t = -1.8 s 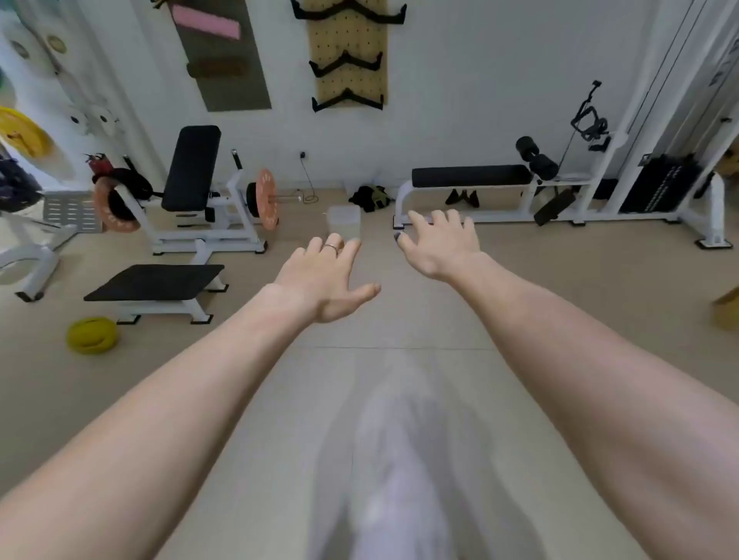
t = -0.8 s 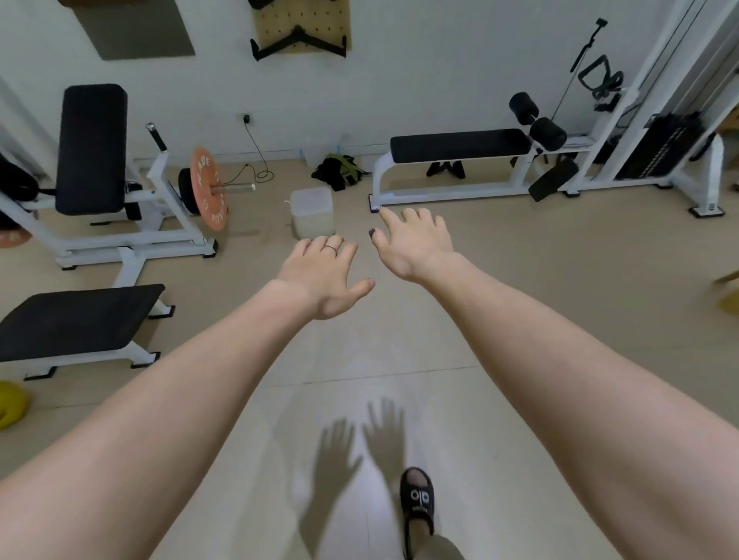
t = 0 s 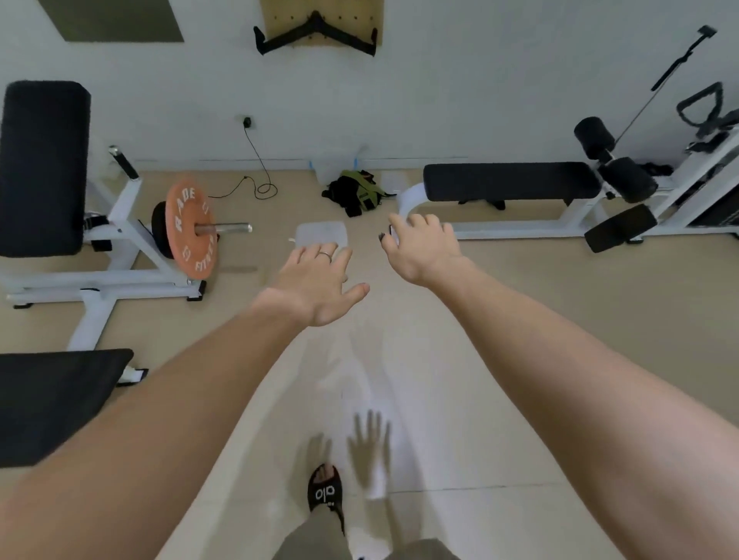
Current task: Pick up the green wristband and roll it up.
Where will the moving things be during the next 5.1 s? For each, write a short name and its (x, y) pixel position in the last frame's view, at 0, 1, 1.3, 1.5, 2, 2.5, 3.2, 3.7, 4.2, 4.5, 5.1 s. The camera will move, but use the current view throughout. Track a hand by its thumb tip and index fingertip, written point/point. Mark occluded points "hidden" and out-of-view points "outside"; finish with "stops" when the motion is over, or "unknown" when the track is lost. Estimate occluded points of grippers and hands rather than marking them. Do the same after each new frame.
green wristband: (361, 180) (361, 180) (361, 180) (361, 180) (361, 180) (361, 180) (361, 180) (358, 178) (352, 154) (346, 143) (347, 151)
left hand: (364, 279)/(345, 251) (352, 91)/(342, 86) (339, 68)/(333, 64) (339, 55)/(335, 52) (354, 44)/(348, 44) (355, 53)/(352, 55) (350, 130)/(351, 129) (345, 166)/(349, 160) (347, 148)/(351, 141) (340, 135)/(337, 133) (332, 142)/(340, 135)
right hand: (387, 234)/(396, 226) (362, 77)/(368, 80) (356, 54)/(361, 57) (358, 45)/(364, 48) (364, 46)/(368, 51) (368, 55)/(372, 61) (363, 138)/(367, 137) (353, 175)/(354, 170) (352, 145)/(349, 143) (348, 142)/(348, 137) (353, 152)/(352, 153)

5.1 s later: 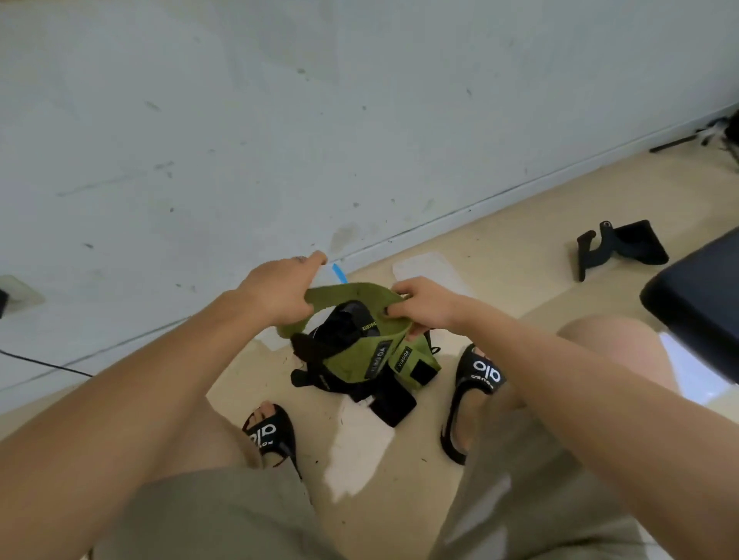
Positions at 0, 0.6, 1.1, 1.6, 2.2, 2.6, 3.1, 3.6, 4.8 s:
green wristband: (356, 303) (352, 295) (333, 313) (331, 301) (321, 276) (304, 292) (312, 352) (321, 358) (323, 378)
green wristband: (416, 361) (416, 361) (416, 361) (406, 353) (403, 351) (402, 352) (392, 334) (385, 325) (401, 308)
left hand: (308, 307)/(322, 269) (308, 294)/(314, 288) (333, 287)/(332, 287) (335, 255)/(332, 250) (314, 228)/(313, 223) (299, 235)/(299, 225) (320, 310)/(308, 315) (358, 303)/(340, 301) (350, 310)/(346, 314)
right hand: (390, 312)/(386, 314) (392, 292)/(386, 293) (368, 292)/(365, 283) (390, 345)/(390, 334) (390, 335)/(392, 328) (385, 335)/(382, 331) (374, 306)/(371, 310) (374, 293)/(371, 295) (385, 263)/(384, 267)

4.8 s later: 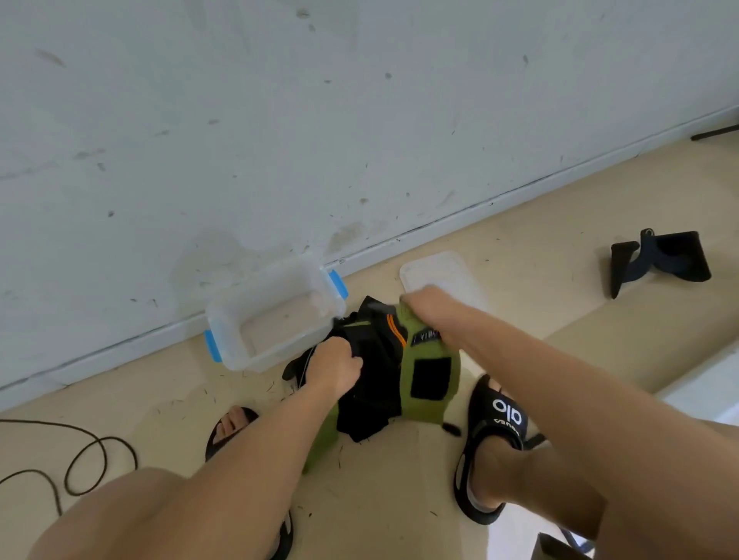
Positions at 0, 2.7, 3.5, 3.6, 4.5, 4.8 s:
green wristband: (322, 439) (285, 261) (300, 310) (299, 311) (295, 310) (294, 317)
green wristband: (427, 364) (356, 306) (336, 298) (332, 300) (337, 297) (327, 292)
left hand: (359, 356)/(355, 367) (222, 205)/(279, 227) (279, 211)/(301, 174) (279, 208)/(308, 176) (292, 193)/(300, 164) (279, 186)/(283, 157)
right hand: (408, 302)/(410, 314) (322, 207)/(307, 238) (327, 191)/(313, 217) (326, 192)/(312, 216) (331, 191)/(346, 233) (320, 191)/(355, 233)

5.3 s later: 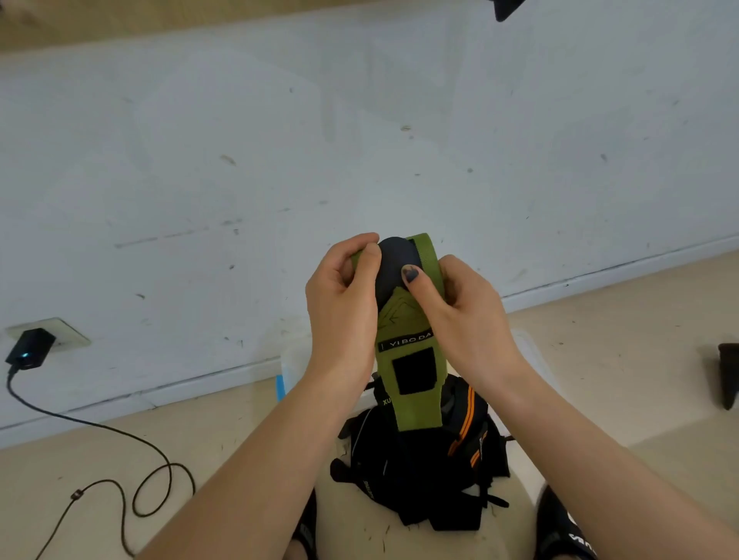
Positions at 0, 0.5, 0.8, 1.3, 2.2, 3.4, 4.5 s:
green wristband: (426, 256) (449, 260) (453, 261) hidden hidden (361, 390) (393, 380)
green wristband: (409, 341) (422, 347) (419, 340) (416, 328) (409, 334) (415, 322) (408, 295)
left hand: (370, 245)/(379, 235) (392, 246)/(383, 241) (392, 251)/(391, 245) (391, 245)/(409, 258) (382, 263)/(406, 264) (403, 276)/(410, 279) (389, 262)/(387, 282)
right hand: (409, 265)/(435, 304) (427, 254)/(429, 289) (435, 251)/(427, 285) (428, 256)/(428, 292) (422, 272)/(419, 278) (425, 272)/(421, 272) (430, 269)/(427, 248)

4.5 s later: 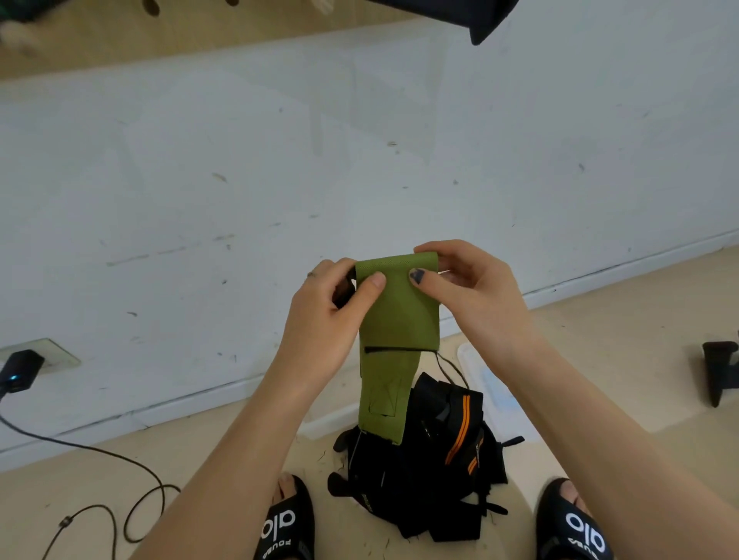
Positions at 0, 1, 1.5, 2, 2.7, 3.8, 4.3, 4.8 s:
green wristband: (387, 387) (388, 392) (400, 398) (406, 395) (398, 401) (379, 403) (404, 405) (395, 391)
green wristband: (398, 304) (406, 306) (405, 306) (402, 317) (399, 318) (405, 317) (405, 309) (403, 302)
left hand: (379, 273)/(377, 291) (347, 270)/(388, 256) (369, 258)/(386, 271) (379, 280)/(389, 277) (378, 283)/(392, 279) (380, 281)/(399, 268) (379, 287)/(396, 272) (375, 285)/(393, 279)
right hand: (419, 278)/(415, 257) (420, 264)/(405, 258) (418, 265)/(405, 252) (395, 266)/(405, 275) (391, 276)/(398, 274) (404, 279)/(404, 282) (408, 275)/(402, 270) (408, 275)/(405, 265)

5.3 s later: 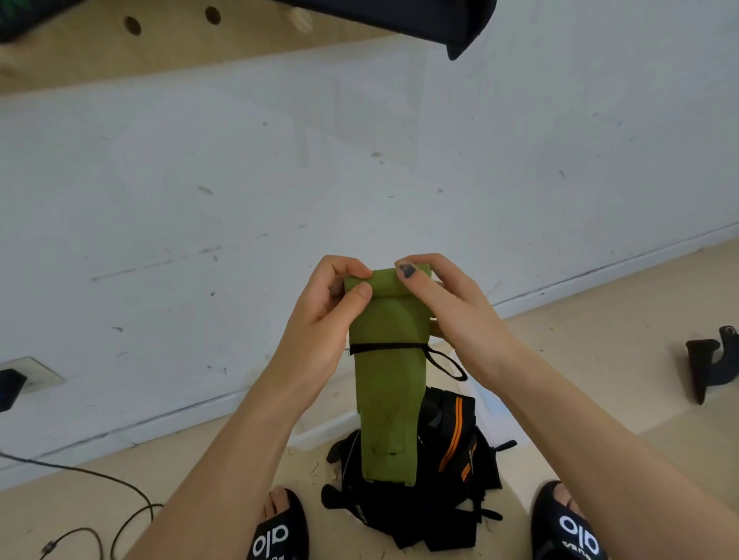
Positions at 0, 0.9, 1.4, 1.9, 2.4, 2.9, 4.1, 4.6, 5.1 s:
green wristband: (389, 398) (390, 391) (406, 387) (388, 380) (365, 368) (366, 374) (388, 367) (390, 360) (390, 354)
green wristband: (388, 305) (389, 302) (379, 291) (384, 297) (363, 278) (370, 270) (383, 288) stops
left hand: (368, 285)/(374, 275) (368, 281)/(384, 270) (366, 292)/(370, 267) (367, 282)/(381, 264) (345, 271)/(355, 258) (371, 296)/(370, 285) (374, 304)/(379, 265) (374, 303)/(377, 274) (367, 292)/(373, 267)
right hand: (398, 270)/(390, 272) (391, 282)/(387, 275) (393, 290)/(388, 280) (393, 287)/(385, 279) (405, 318)/(420, 308) (392, 326)/(375, 317) (397, 301)/(398, 275) (394, 294)/(394, 275) (395, 278)/(391, 267)

